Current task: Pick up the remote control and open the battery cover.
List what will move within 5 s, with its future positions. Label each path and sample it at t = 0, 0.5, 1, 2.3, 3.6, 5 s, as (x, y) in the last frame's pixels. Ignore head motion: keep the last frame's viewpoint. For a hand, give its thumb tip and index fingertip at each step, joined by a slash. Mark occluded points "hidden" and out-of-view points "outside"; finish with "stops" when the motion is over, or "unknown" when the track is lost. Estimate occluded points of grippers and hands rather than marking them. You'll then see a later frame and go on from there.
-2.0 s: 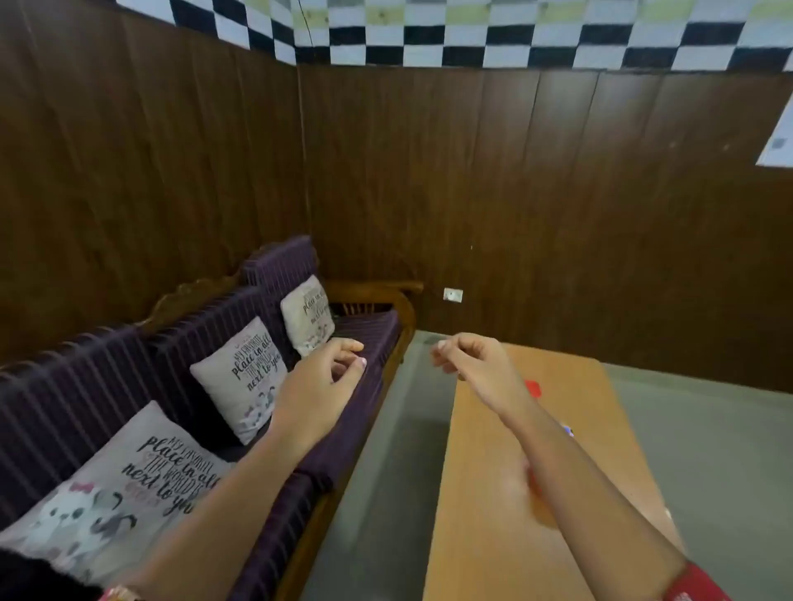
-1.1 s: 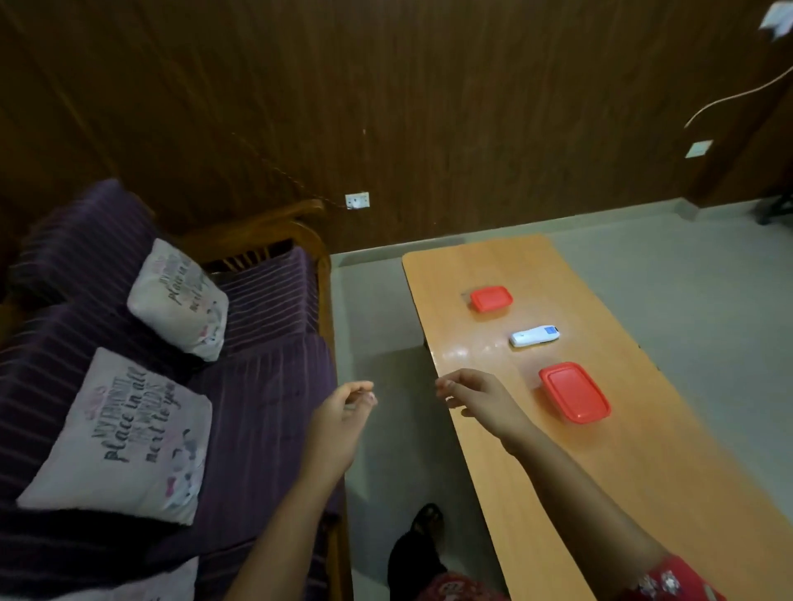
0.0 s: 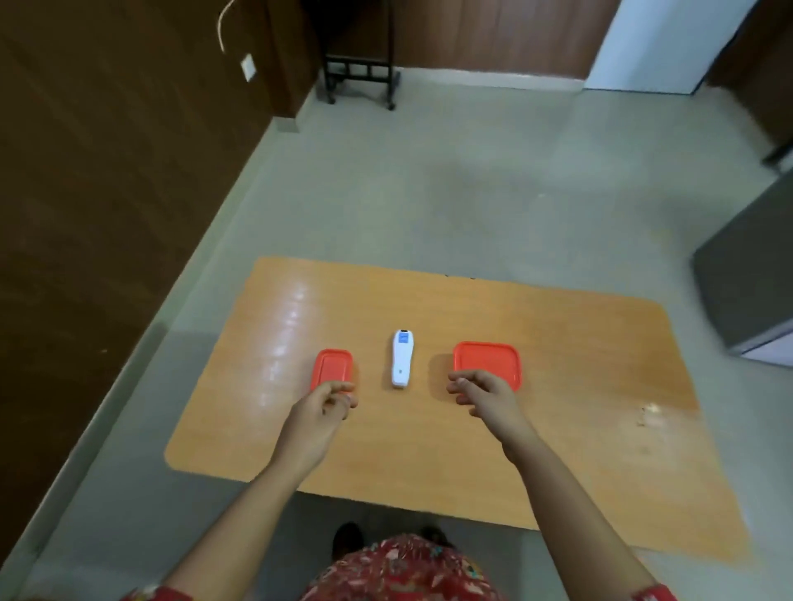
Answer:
white remote control: (401, 358) (401, 358) (401, 358) (404, 418) (384, 436) (375, 403)
left hand: (346, 395)/(356, 391) (362, 431)/(370, 426) (345, 465)/(350, 457) (362, 401)/(361, 386) (375, 410)/(369, 404) (359, 402)/(361, 392)
right hand: (460, 382)/(448, 380) (425, 434)/(417, 430) (395, 469)/(389, 465) (411, 408)/(397, 406) (374, 430)/(368, 437) (388, 420)/(392, 413)

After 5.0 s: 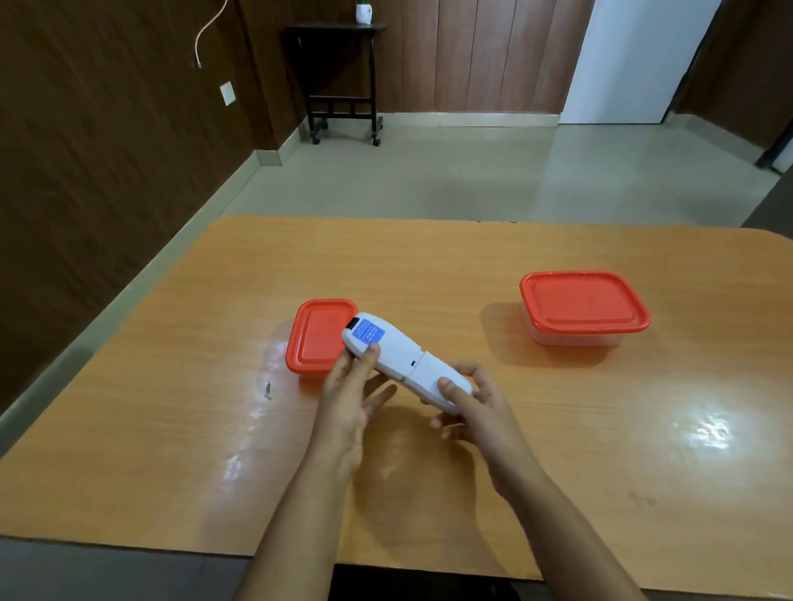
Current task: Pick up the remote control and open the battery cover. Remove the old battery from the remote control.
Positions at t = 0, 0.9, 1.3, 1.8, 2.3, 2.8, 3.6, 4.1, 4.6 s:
white remote control: (406, 363) (353, 351) (367, 359) (407, 359) (419, 363) (398, 367) (399, 371) (407, 368) (414, 383)
white battery cover: (440, 382) (426, 380) (482, 369) stops
blue battery: hidden (389, 368) (389, 368) (403, 378) (414, 387) (425, 395) (506, 365) (511, 371) (511, 371)
blue battery: hidden (384, 375) (384, 375) (384, 375) (384, 375) (384, 375) (384, 375) (384, 375) (412, 419)
left hand: (379, 348)/(381, 333) (358, 344)/(356, 327) (350, 344)/(371, 333) (396, 357)/(430, 361) (414, 366)/(446, 368) (382, 358)/(411, 356) (381, 356)/(403, 346) (400, 345)/(420, 346) (409, 360)/(423, 364)
right hand: (437, 382)/(441, 371) (424, 415)/(426, 357) (474, 384)/(504, 362) (404, 393)/(406, 372) (418, 395)/(416, 368) (414, 392)/(419, 376) (495, 383)/(511, 367) (419, 420)/(415, 367) (409, 440)/(417, 397)

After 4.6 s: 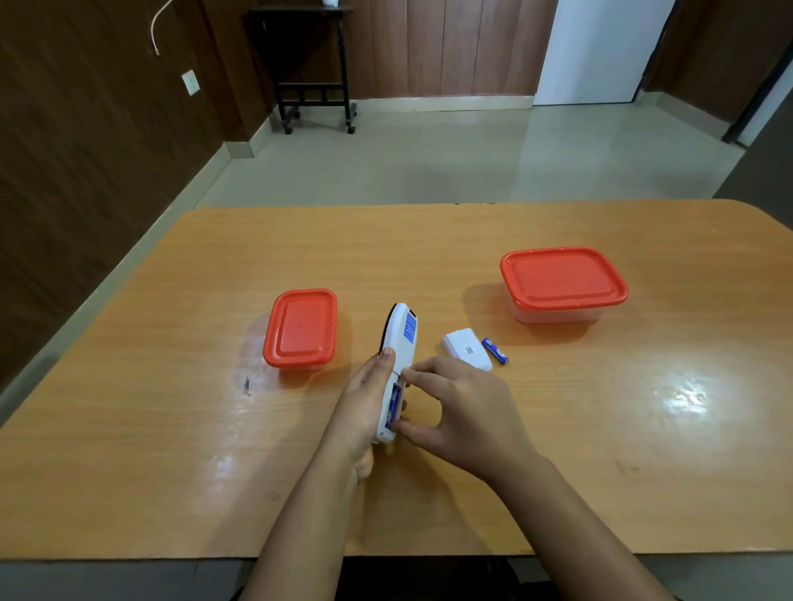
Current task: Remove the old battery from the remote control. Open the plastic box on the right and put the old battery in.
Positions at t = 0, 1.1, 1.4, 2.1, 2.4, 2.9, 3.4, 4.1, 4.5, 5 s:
white remote control: (396, 368) (388, 360) (391, 360) (410, 348) stops
blue battery: (395, 404) (428, 387) (517, 340) (506, 351) stops
large clear plastic box: (559, 310) (559, 310) (559, 310) (559, 310) (559, 310) (559, 310) (579, 329) (590, 403) (579, 404) (570, 402)
large red lid: (564, 278) (564, 278) (564, 278) (564, 278) (564, 278) (564, 278) (600, 302) (600, 380) (589, 383) (657, 344)
left hand: (390, 345)/(406, 349) (376, 346)/(401, 344) (380, 345)/(400, 336) (387, 338)/(415, 333) (377, 334)/(400, 328) (392, 337)/(412, 327) (437, 339)/(441, 320) (526, 435)/(490, 331) (565, 449)/(492, 327) (551, 469)/(510, 349)
right hand: (395, 426)/(401, 382) (422, 389)/(419, 382) (519, 348)/(520, 343) (424, 380)/(426, 345) (421, 374)/(428, 346) (547, 307)/(563, 302) (622, 340)/(660, 321) (543, 442)/(537, 406) (540, 439)/(532, 396) (672, 361)/(653, 332)

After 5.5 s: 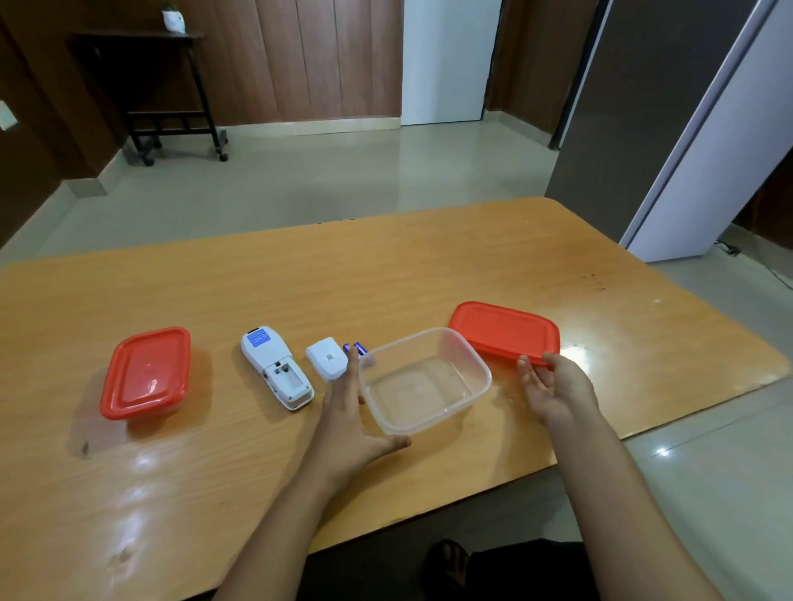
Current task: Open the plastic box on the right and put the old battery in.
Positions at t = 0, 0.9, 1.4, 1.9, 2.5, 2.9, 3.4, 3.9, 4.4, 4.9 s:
blue battery: (348, 351) (348, 351) (338, 353) (391, 349) (411, 389) (411, 389) (411, 389) (411, 389) hidden hidden
blue battery: (363, 352) (363, 352) (346, 349) (402, 350) (425, 392) (425, 392) (425, 392) (425, 392) hidden hidden
large clear plastic box: (424, 380) (445, 374) (445, 374) (445, 374) (444, 373) (422, 379) (401, 387) (368, 411) stops
large red lid: (504, 333) (485, 325) (485, 325) (485, 325) (485, 325) (485, 325) (489, 325) (449, 292) (389, 384) (387, 375)
left hand: (413, 440)/(359, 340) (281, 361)/(286, 335) (259, 364)/(268, 342) (301, 367)/(307, 345) (361, 381)/(369, 362) (365, 375)/(362, 360) (345, 382)/(346, 367) (320, 367)/(323, 352) (339, 358)/(348, 347) (325, 361)/(318, 339)
right hand: (535, 355)/(534, 350) (381, 341)/(376, 329) (358, 360)/(361, 352) (413, 359)/(411, 353) (485, 326)/(488, 326) (467, 336)/(476, 367) (473, 347)/(491, 311) (484, 292)/(481, 278) (407, 322)/(398, 292) (442, 351)/(442, 337)

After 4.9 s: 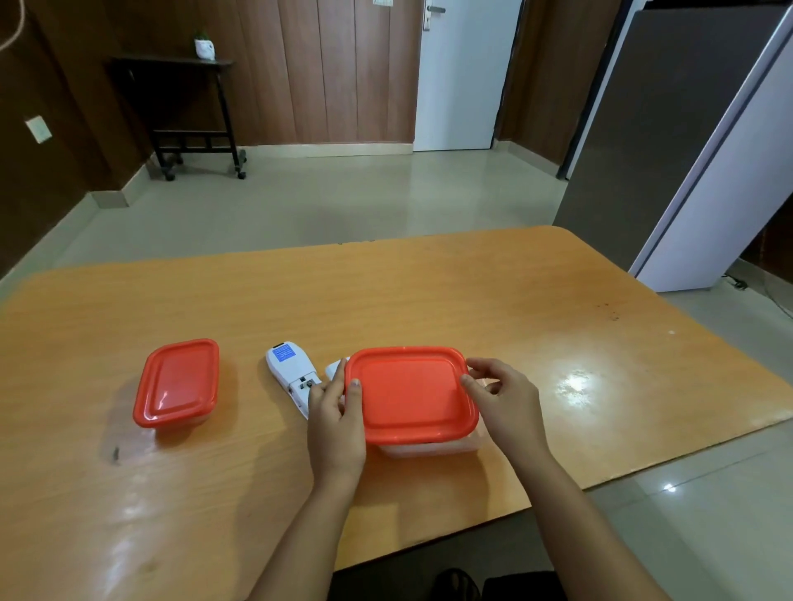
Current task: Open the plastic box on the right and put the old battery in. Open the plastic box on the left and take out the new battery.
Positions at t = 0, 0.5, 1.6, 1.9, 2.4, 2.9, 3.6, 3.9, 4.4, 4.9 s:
large clear plastic box: (424, 436) (440, 427) (428, 438) (435, 452) (489, 349) (544, 253) (540, 248) (533, 246) stops
large red lid: (411, 394) (431, 404) (423, 427) (426, 426) (475, 338) (540, 248) (539, 232) stops
left hand: (352, 378)/(344, 356) (378, 380)/(379, 370) (362, 383)/(369, 412) (338, 405)/(353, 420) (438, 356)/(433, 339) (505, 276)/(507, 256) (515, 255)/(513, 236) (513, 256)/(514, 242) (437, 352)/(456, 329) (219, 474)/(235, 443)
right hand: (464, 373)/(464, 359) (484, 376)/(475, 362) (470, 369)/(470, 402) (494, 369)/(485, 400) (522, 356)/(517, 352) (575, 255)/(577, 251) (572, 234)/(577, 234) (561, 243)/(569, 247) (521, 324)/(500, 324) (315, 441)/(309, 424)

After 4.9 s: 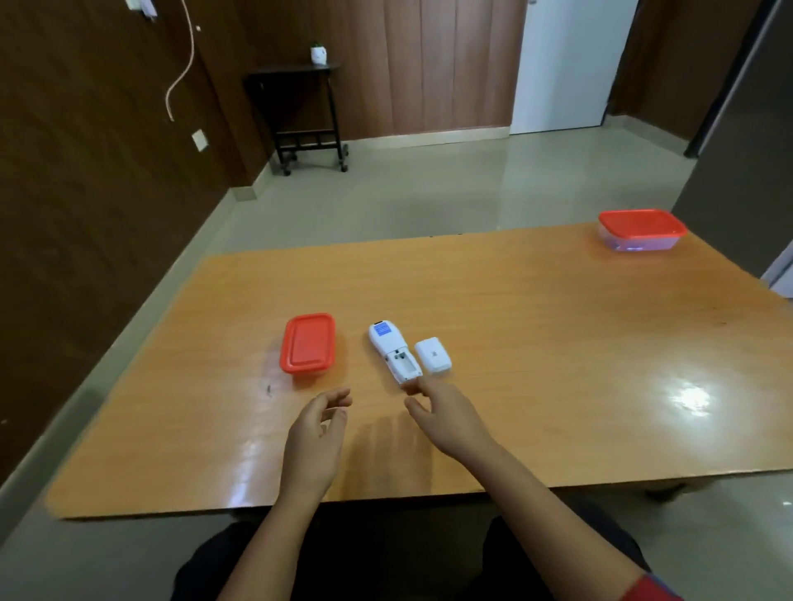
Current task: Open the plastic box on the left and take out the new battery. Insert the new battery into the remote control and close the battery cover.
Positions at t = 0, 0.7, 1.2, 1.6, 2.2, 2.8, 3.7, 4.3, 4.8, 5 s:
white remote control: (395, 352) (395, 352) (395, 352) (395, 352) (395, 352) (395, 352) (395, 352) (394, 352) (386, 343) (368, 350)
small clear plastic box: (309, 363) (319, 367) (338, 408) (332, 411) (319, 407) (307, 394) (298, 392) stops
small red lid: (309, 342) (319, 349) (333, 392) (330, 394) (284, 377) (243, 401) stops
red battery: hidden hidden hidden hidden (304, 398) (304, 398) hidden hidden hidden (395, 373)
left hand: (342, 408)/(353, 388) (345, 373)/(322, 337) (347, 429)/(342, 391) (336, 417)/(337, 393) (239, 372)/(271, 382) (218, 403)/(207, 392) (243, 379)/(248, 362) (283, 366)/(288, 350) (336, 353)/(344, 340) (352, 350)/(381, 348)
right hand: (408, 397)/(403, 385) (374, 405)/(369, 392) (346, 449)/(370, 359) (320, 432)/(374, 349) (315, 457)/(364, 355) (319, 428)/(343, 360) (298, 400)/(319, 378) (394, 360)/(406, 354) (385, 352)/(407, 366) (368, 377)/(384, 369)

